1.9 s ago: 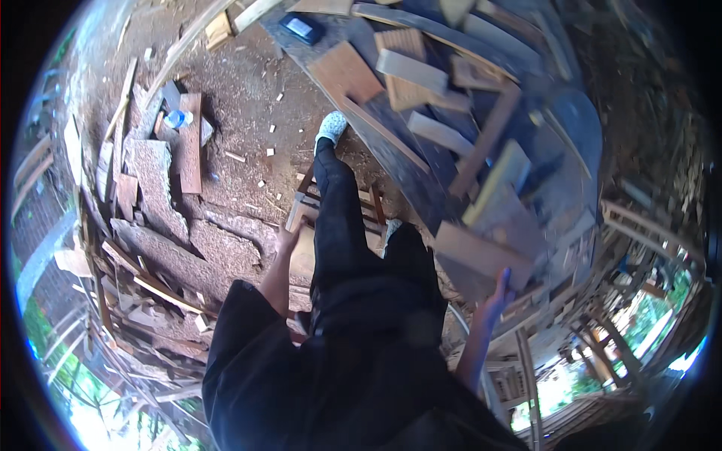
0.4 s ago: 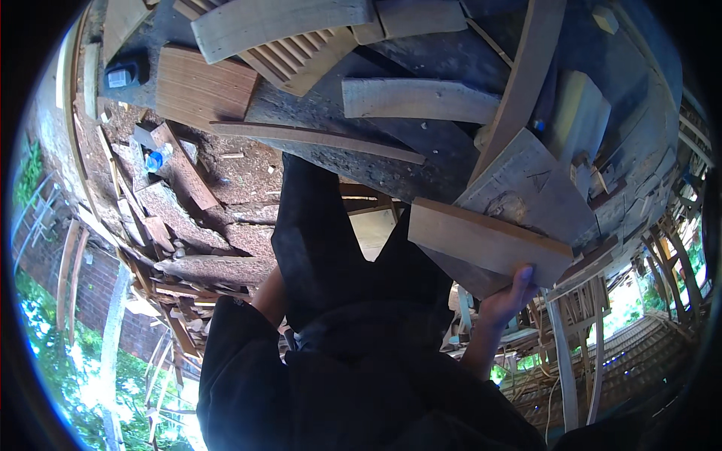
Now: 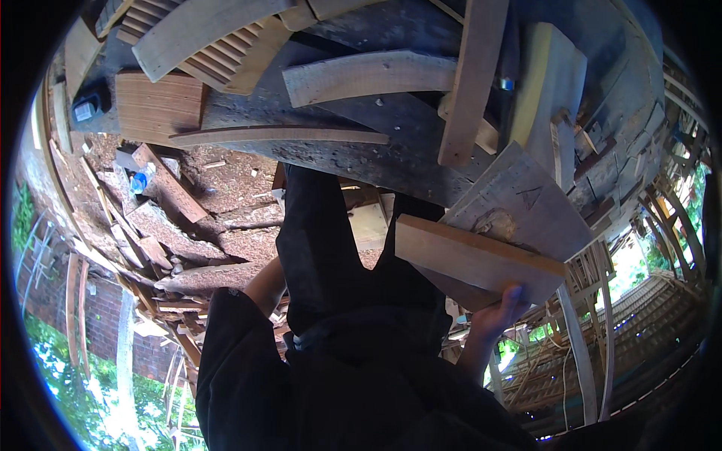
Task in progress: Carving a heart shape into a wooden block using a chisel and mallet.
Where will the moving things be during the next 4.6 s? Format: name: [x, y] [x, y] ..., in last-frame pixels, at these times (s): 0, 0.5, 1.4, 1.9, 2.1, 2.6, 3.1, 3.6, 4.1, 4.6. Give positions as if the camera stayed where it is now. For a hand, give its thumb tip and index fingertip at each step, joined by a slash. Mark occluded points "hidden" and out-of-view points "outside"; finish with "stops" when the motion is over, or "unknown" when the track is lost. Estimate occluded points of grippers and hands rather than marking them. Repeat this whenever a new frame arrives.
wooden board with carved heart: [513, 216] [502, 198] [370, 191] [406, 191] [407, 196] [369, 231] [368, 236] [321, 223] [443, 232] [454, 212]
short flat wooden plank: [478, 258] [467, 241] [357, 224] [383, 201] [388, 199] [353, 225] [365, 244] [333, 232] [286, 229] [283, 157]
left hand: [334, 294]/[328, 282] [323, 294]/[319, 282] [288, 246]/[284, 230] [284, 223]/[285, 206] [288, 229]/[290, 214] [246, 228]/[232, 214] [354, 283]/[369, 286] [328, 278]/[333, 285] [310, 263]/[281, 269] [293, 199]/[267, 197]
right hand: [513, 286]/[531, 267] [503, 273]/[526, 250] [395, 238]/[403, 217] [423, 236]/[443, 204] [428, 240]/[446, 205] [392, 254]/[396, 226] [387, 252]/[392, 227] [345, 242]/[353, 203] [456, 247]/[466, 226] [470, 234]/[476, 216]

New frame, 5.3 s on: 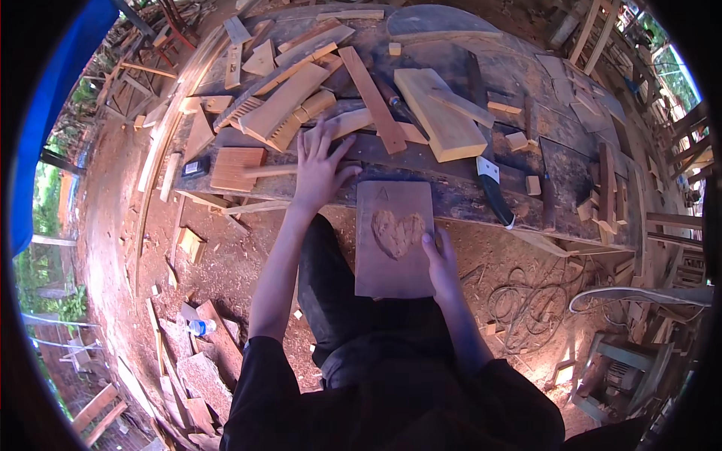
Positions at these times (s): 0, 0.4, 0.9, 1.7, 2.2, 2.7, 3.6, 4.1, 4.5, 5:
wooden board with carved heart: [395, 239] [393, 225] [395, 223] [389, 228] [382, 229] [384, 230] [403, 231] [398, 208] [394, 210] [413, 210]
chisel with wooden handle: [391, 98] [391, 98] [391, 98] [384, 71] [449, 236] [447, 261] [463, 242] [464, 220] [461, 220] [437, 237]
thin curved wood strip: [288, 170] [302, 156] stops
left hand: [358, 172]/[354, 134] [351, 177]/[337, 150] [372, 237]/[373, 236] [367, 246]/[371, 245] [365, 247]/[370, 243] [366, 249]/[371, 246] [398, 257]/[403, 249] [412, 235]/[424, 238] [352, 227]/[347, 221] [370, 223]/[363, 220]
right hand: [425, 235]/[424, 227] [424, 221]/[429, 211] [427, 212]/[434, 212] [387, 83]/[397, 71] [453, 240]/[472, 222] [434, 273]/[479, 259] [482, 244]/[501, 237] [485, 237]/[516, 228] [485, 243]/[507, 227] [417, 268]/[447, 263]

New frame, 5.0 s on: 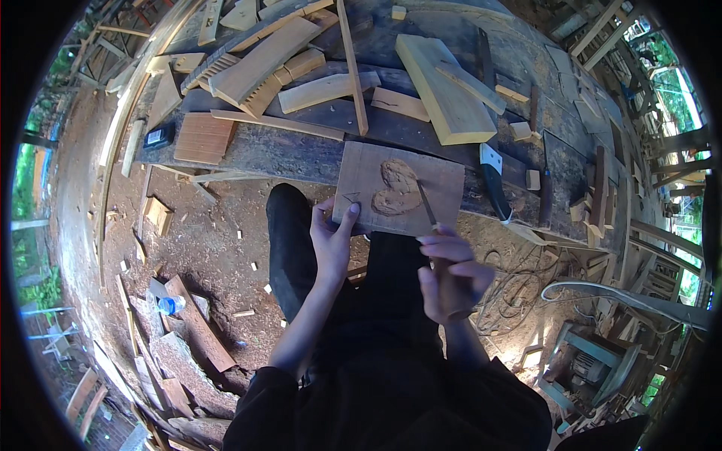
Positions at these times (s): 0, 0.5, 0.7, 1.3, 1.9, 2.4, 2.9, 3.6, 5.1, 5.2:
wooden board with carved heart: [399, 189] [400, 186] [399, 187] [397, 187] [403, 188] [393, 184] [381, 190] [391, 184] [382, 182] [382, 182]
chisel with wooden handle: [438, 235] [434, 237] [419, 244] [418, 257] [424, 251] [447, 243] [458, 230] [474, 180] [443, 97] [457, 100]
left hand: [353, 205]/[343, 200] [356, 193]/[336, 194] [355, 193]/[335, 193] [352, 194]/[335, 193] [442, 350]/[467, 333] [485, 295]/[477, 286] [490, 275]/[507, 262] [531, 190]/[525, 176] [468, 94]/[437, 79] [476, 98]/[447, 85]
right hand: [415, 272]/[449, 268] [420, 312]/[436, 282] [376, 305]/[405, 301] [404, 298]/[410, 299] [410, 290]/[411, 276] [420, 231]/[427, 220] [415, 228]/[411, 225] [436, 226]/[429, 218] [491, 118]/[497, 120] [480, 87]/[496, 78]

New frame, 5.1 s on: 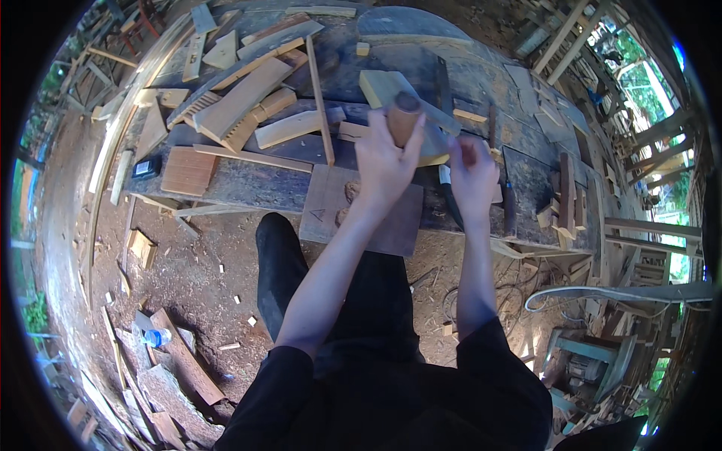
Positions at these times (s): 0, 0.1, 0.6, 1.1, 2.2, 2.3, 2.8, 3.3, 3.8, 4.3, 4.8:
short flat wooden plank: [243, 99] [243, 99] [243, 99] [243, 99] [431, 4] [484, 32] [599, 147] [575, 153] [552, 149] [514, 201] [474, 225]
chisel with wooden handle: [400, 126] [414, 127] [409, 132] [381, 165] [431, 139] [439, 135] [435, 158] [435, 169] [429, 156] [427, 163] [429, 171]
small pale tapered wood offcut: [442, 118] [442, 115] [439, 101] hidden [439, 110] stops
left hand: [422, 121]/[395, 111] [431, 124]/[404, 115] [428, 128]/[401, 117] [401, 151]/[370, 144] [442, 147]/[416, 121] [451, 145]/[428, 118] [473, 148]/[462, 125] [476, 153]/[470, 139] [466, 139]/[455, 124] [459, 150]/[446, 130] [463, 161]/[448, 142]
right hand: [450, 141]/[457, 142] [439, 114]/[453, 104] [430, 91]/[446, 77] [304, 51]/[305, 39] [446, 1]/[424, 7] [479, 46]/[470, 42] [553, 146]/[564, 125] [535, 177]/[540, 147] [529, 162]/[534, 143] [490, 219]/[529, 176] [452, 249]/[483, 204]

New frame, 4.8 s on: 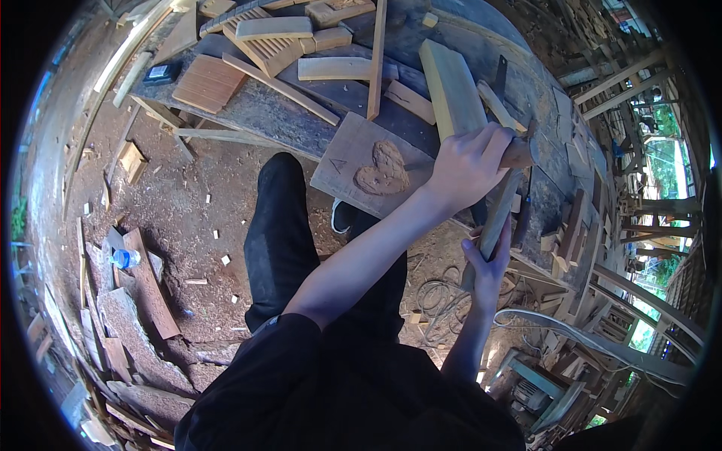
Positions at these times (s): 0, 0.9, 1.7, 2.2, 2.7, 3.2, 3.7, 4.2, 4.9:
short flat wooden plank: [494, 225] [618, 210] [583, 212] [582, 211] [554, 206] [447, 241] [507, 226] [589, 233] [586, 197]
chisel with wooden handle: [474, 159] [473, 158] [468, 156] [467, 155] [459, 155] [473, 164] [466, 156] [465, 159] [458, 160]
right hand: [465, 242]/[505, 209] [614, 204]/[609, 192] [587, 209]/[576, 192] [575, 189]/[569, 175] [538, 211]/[542, 191] [435, 240]/[463, 204] [498, 238]/[520, 211] [582, 237]/[585, 210] [591, 202]/[582, 181]

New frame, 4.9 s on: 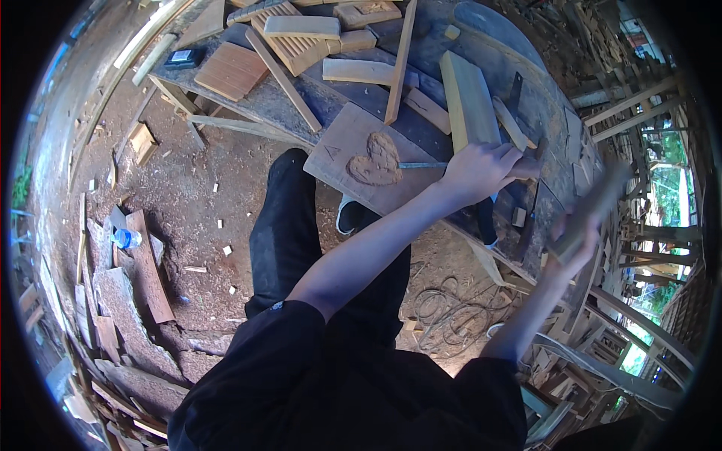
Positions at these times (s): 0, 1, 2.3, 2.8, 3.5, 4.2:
short flat wooden plank: [590, 212] [538, 233] [537, 185] [545, 189] [567, 206] [545, 217]
chisel with wooden handle: [469, 167] [475, 162] [461, 155] [467, 156] [463, 154] [469, 150]
left hand: [513, 175]/[514, 155] [521, 174]/[521, 147] [507, 163]/[500, 132] [513, 166]/[512, 137] [506, 165]/[507, 143] [508, 158]/[503, 125]
right hand: [594, 217]/[587, 197] [540, 237]/[531, 226] [522, 212]/[548, 173] [556, 199]/[550, 190] [577, 211]/[565, 194] [554, 221]/[548, 206]

